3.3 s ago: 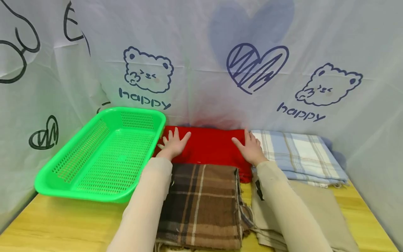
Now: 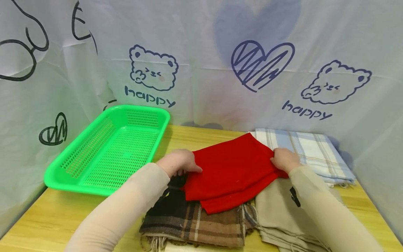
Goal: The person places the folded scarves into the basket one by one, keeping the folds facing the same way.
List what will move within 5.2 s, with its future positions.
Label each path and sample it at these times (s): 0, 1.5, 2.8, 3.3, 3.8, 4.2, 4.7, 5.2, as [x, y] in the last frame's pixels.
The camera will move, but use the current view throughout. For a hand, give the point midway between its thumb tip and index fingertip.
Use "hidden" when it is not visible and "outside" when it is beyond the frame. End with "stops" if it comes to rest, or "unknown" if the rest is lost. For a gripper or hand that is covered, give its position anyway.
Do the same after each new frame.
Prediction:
red scarf: [230, 172] [217, 173] [210, 170] [218, 167] [218, 176] [217, 178] stops
left hand: [194, 164] [181, 164] [183, 166] [187, 162] unknown
right hand: [268, 155] [259, 152] [238, 166] [242, 157] [243, 165] [235, 157] [238, 146] [234, 148]

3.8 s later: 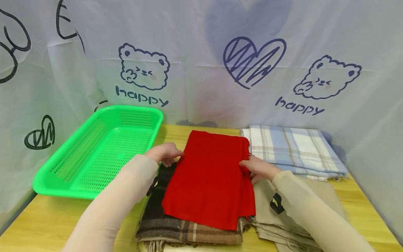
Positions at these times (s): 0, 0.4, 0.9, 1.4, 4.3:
red scarf: [213, 175] [212, 176] [211, 173] [210, 174] [128, 150]
right hand: [238, 163] [230, 155] [233, 143] [229, 146] [159, 129]

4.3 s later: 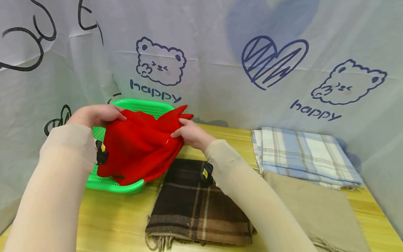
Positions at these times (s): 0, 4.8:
red scarf: [142, 145] [135, 156]
brown plaid scarf: [198, 201] [231, 178]
left hand: [133, 119] [212, 146]
right hand: [173, 125] [260, 156]

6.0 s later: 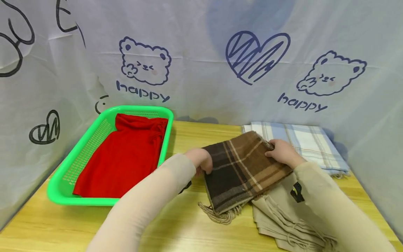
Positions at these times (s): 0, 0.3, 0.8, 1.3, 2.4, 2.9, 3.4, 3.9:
brown plaid scarf: [241, 170] [241, 170] [234, 173] [222, 172] [213, 158] [214, 156] [223, 138] [204, 120]
left hand: [207, 166] [204, 150] [198, 157] [195, 154] unknown
right hand: [261, 149] [274, 160] [262, 153] unknown

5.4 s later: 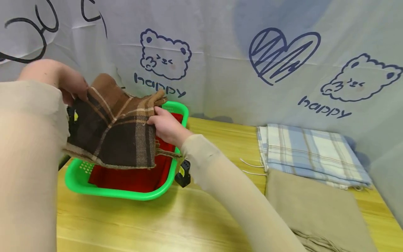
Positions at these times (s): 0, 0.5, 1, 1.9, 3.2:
brown plaid scarf: [117, 126] [139, 146] [142, 147] [147, 149] [138, 149]
right hand: [150, 113] [165, 132] [155, 159] [176, 138] [331, 155]

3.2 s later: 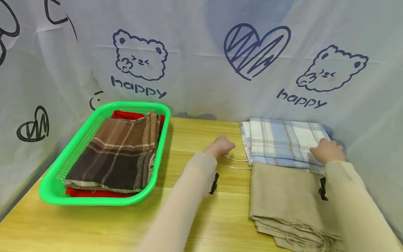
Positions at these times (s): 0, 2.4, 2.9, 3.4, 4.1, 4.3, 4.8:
blue and white plaid scarf: [287, 143] [263, 145] [256, 149] [258, 148] [243, 158] [243, 158] [234, 160]
left hand: [229, 148] [231, 149] [219, 152] [212, 135] unknown
right hand: [309, 146] [288, 150] [293, 150] [285, 153] [269, 153] [270, 156] [253, 150]

